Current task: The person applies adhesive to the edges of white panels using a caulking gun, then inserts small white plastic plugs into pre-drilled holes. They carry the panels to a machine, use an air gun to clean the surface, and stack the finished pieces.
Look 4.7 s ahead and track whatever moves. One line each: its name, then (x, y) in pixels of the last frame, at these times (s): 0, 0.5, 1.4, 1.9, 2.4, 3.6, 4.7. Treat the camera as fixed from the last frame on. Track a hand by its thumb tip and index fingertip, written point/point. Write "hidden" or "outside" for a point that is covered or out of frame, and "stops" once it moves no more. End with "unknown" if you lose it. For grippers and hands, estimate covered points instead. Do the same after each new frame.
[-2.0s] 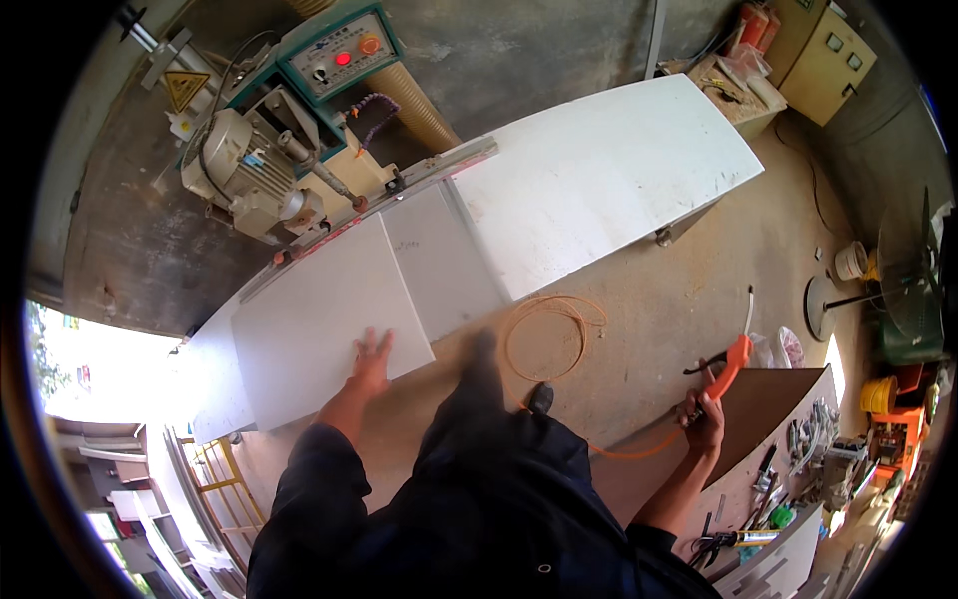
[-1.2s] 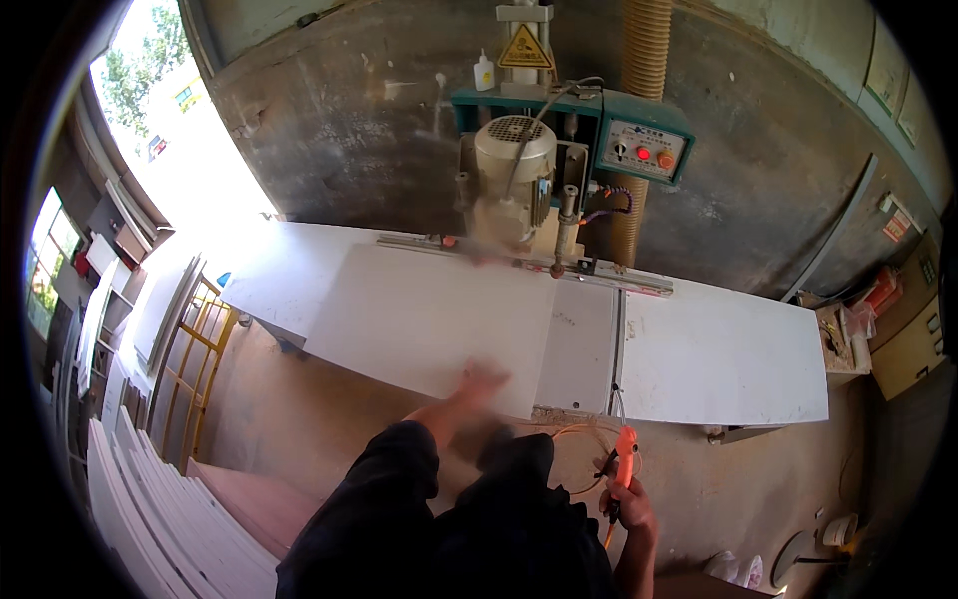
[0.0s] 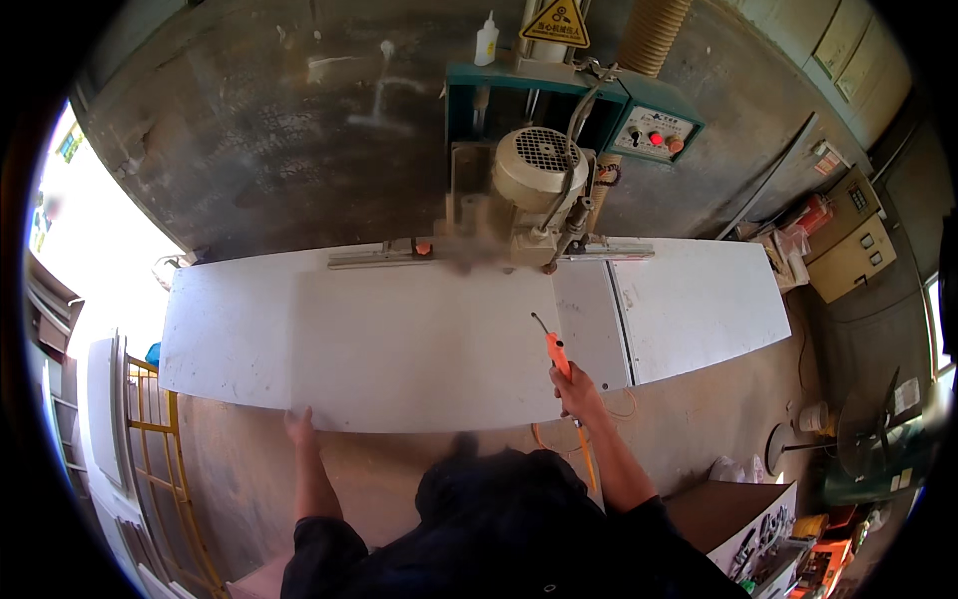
white panel with hinge holes: (424, 347) (457, 347) (561, 341) (578, 338) (593, 337) stops
orange air gun with hose: (557, 355) (634, 387) (653, 384) (672, 380) (684, 382) (710, 483) (661, 416)
left hand: (305, 407)/(284, 404) (344, 415)/(319, 407) (442, 411)/(441, 417) (464, 413)/(465, 417) (482, 415)/(484, 420) (526, 422)/(532, 372) (528, 407)/(539, 373)
right hand: (555, 371)/(558, 375) (629, 406)/(625, 408) (639, 401)/(642, 395) (657, 394)/(658, 388) (668, 392)/(671, 386) (695, 490)/(695, 482) (664, 434)/(660, 426)

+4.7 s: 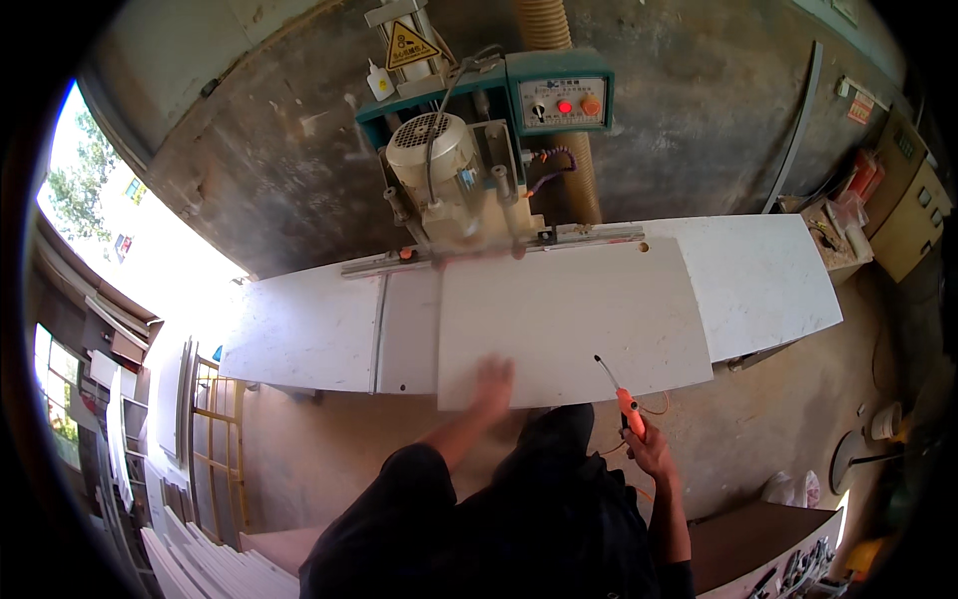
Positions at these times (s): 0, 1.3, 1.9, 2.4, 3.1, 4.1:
white panel with hinge holes: (573, 322) (558, 323) (573, 330) (569, 331) (543, 351) (542, 355)
orange air gun with hose: (629, 410) (522, 338) (697, 412) (683, 399) (480, 332) (562, 383)
left hand: (499, 395)/(508, 361) (483, 401)/(478, 387) (454, 393)/(454, 403) (455, 402)/(448, 399) (438, 421)/(445, 426) (431, 413)/(439, 421)
right hand: (628, 432)/(630, 423) (519, 358)/(533, 359) (679, 431)/(692, 424) (660, 412)/(675, 405) (481, 345)/(493, 328) (578, 397)/(582, 388)

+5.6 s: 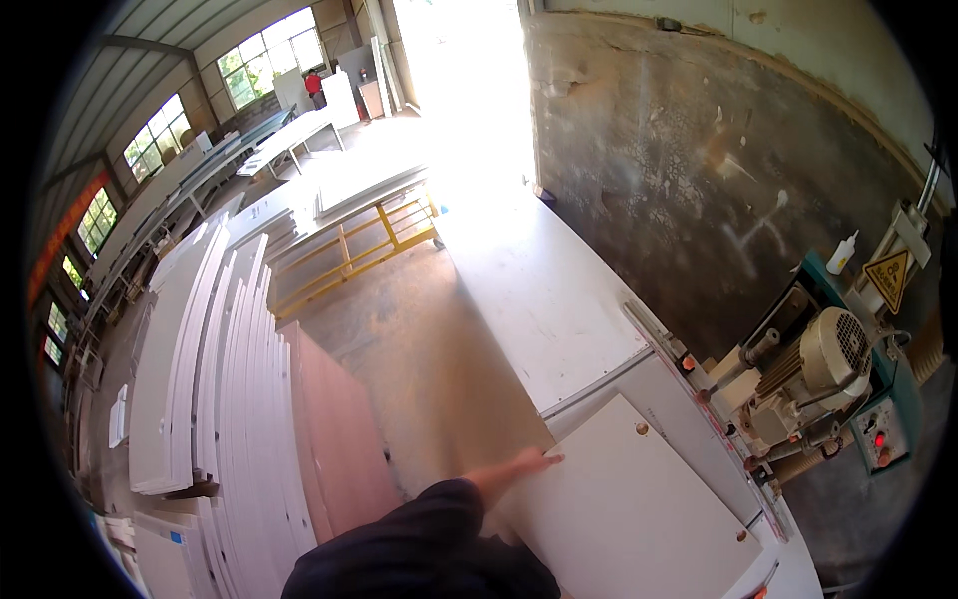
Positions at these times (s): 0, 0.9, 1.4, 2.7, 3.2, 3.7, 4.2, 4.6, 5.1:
white panel with hinge holes: (629, 517) (512, 234) (400, 114) (374, 190) (378, 193) (370, 189) (372, 193) (376, 177) (376, 177)
left hand: (559, 458)/(542, 463) (338, 320)/(364, 313) (296, 194)/(307, 182) (387, 219)/(391, 222) (388, 205)/(391, 216) (338, 214)/(326, 219) (316, 200)/(302, 202) (289, 231)/(272, 245) (293, 252)/(294, 263)
right hand: outside (507, 382)/(530, 364) (464, 186)/(473, 180) (378, 155)/(384, 150) (376, 163)/(382, 161) (420, 164)/(435, 154) (390, 172)/(396, 165) (294, 195)/(293, 184) (305, 197)/(313, 190)

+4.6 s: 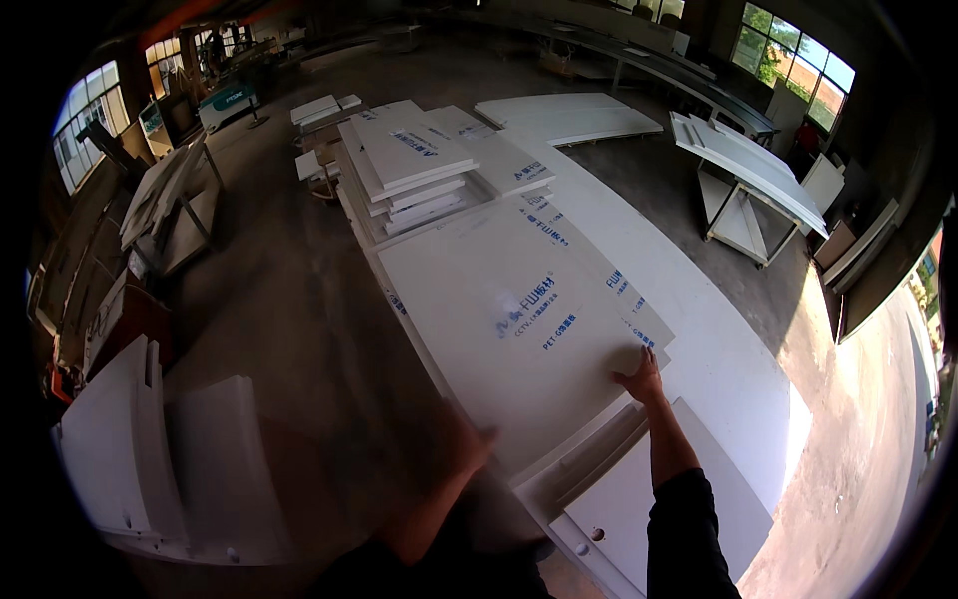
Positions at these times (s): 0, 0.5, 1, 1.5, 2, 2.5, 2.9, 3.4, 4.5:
white panel with blue sticker and print: (524, 322) (512, 353) (536, 414) outside hidden hidden hidden hidden hidden
left hand: (497, 432)/(451, 404) (447, 466)/(439, 459) (404, 440)/(426, 440) (610, 589)/outside unknown
right hand: (613, 376)/(646, 345) (599, 433)/(634, 423) (635, 532)/(657, 532) unknown

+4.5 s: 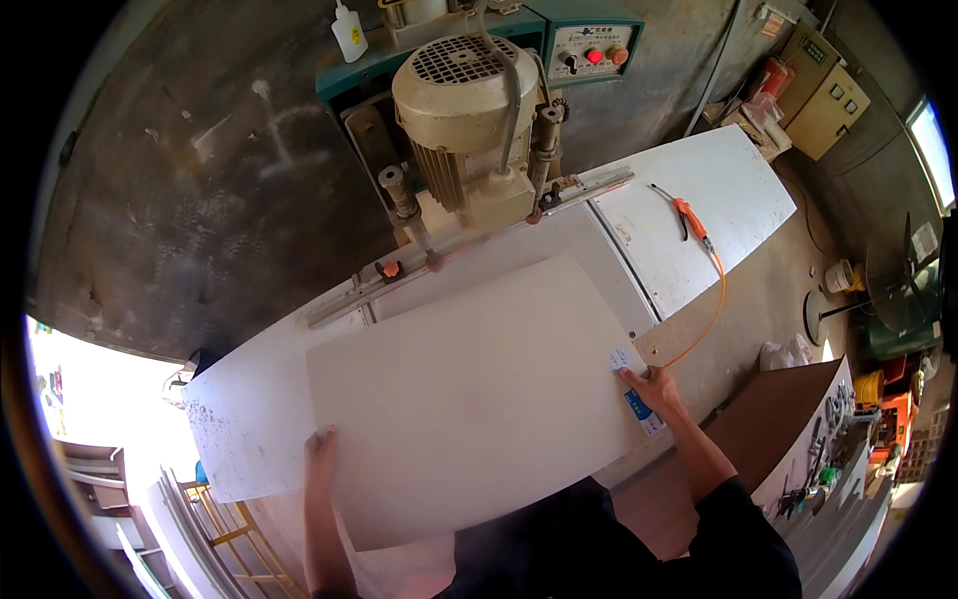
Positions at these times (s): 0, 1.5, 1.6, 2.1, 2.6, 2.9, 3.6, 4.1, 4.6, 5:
orange air gun with hose: (689, 217) (689, 217) (689, 217) (689, 217) (689, 217) (689, 217) (694, 219) (715, 294) (834, 340) (721, 349)
white panel with blue sticker and print: (476, 397) (448, 363) (447, 360) (448, 360) (450, 360) (447, 359) (468, 340) (490, 348) (486, 349) (464, 358)
left hand: (331, 430)/(326, 429) (391, 467)/(402, 461) (392, 469)/(402, 463) (393, 466)/(403, 460) (395, 467)/(402, 461) (391, 465)/(400, 459) (553, 414)/(539, 360) (543, 426)/(527, 364) stops
right hand: (624, 371)/(640, 383) (587, 358)/(594, 371) (587, 357)/(594, 374) (590, 356)/(595, 378) (592, 356)/(599, 373) (589, 354)/(592, 375) (686, 253)/(707, 233) (715, 326)/(706, 313) (821, 369)/(806, 343) (723, 382)/(707, 371)

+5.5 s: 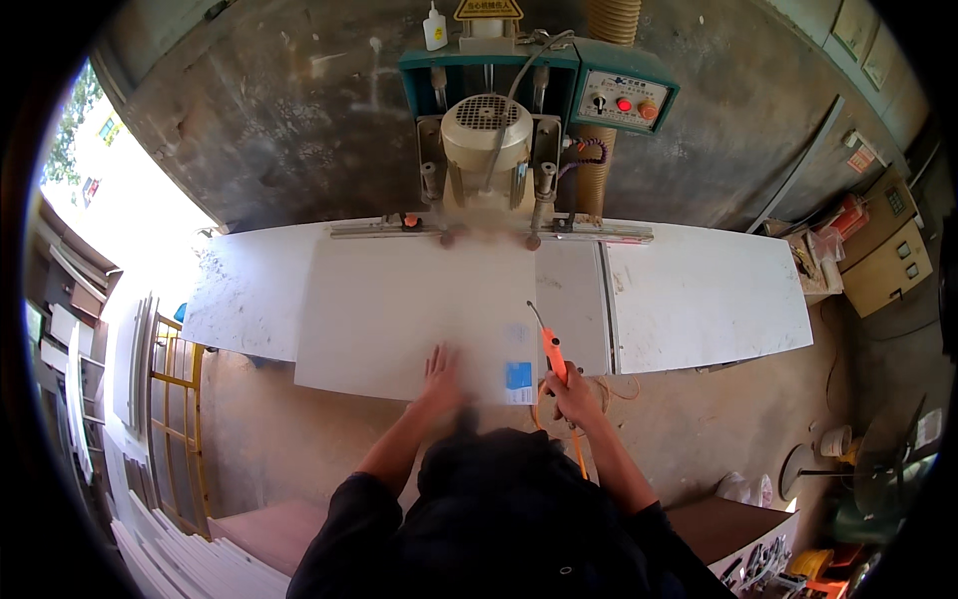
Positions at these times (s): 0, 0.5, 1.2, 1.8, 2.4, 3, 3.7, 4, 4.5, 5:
orange air gun with hose: (552, 352) (512, 326) (577, 345) (622, 378) (637, 378) (654, 404) (691, 478) (689, 474) (627, 422) (562, 345)
white panel with blue sticker and print: (419, 314) (420, 324) (435, 325) (542, 325) (548, 324) (550, 327) (560, 321) (565, 319) (550, 317) (552, 321)
left hand: (472, 398)/(458, 348) (312, 375)/(302, 377) (321, 376)/(312, 378) (422, 387)/(423, 393) (436, 386)/(437, 396) (439, 393)/(415, 369) (480, 402)/(488, 346) (483, 401)/(490, 345) (481, 401)/(483, 352) (479, 400)/(461, 366)
right hand: (551, 373)/(556, 369) (512, 343)/(521, 346) (574, 365)/(576, 364) (607, 394)/(609, 391) (623, 394)/(624, 390) (632, 420)/(636, 414) (666, 483)/(666, 475) (661, 482)/(660, 472) (615, 442)/(613, 428) (559, 363)/(568, 359)

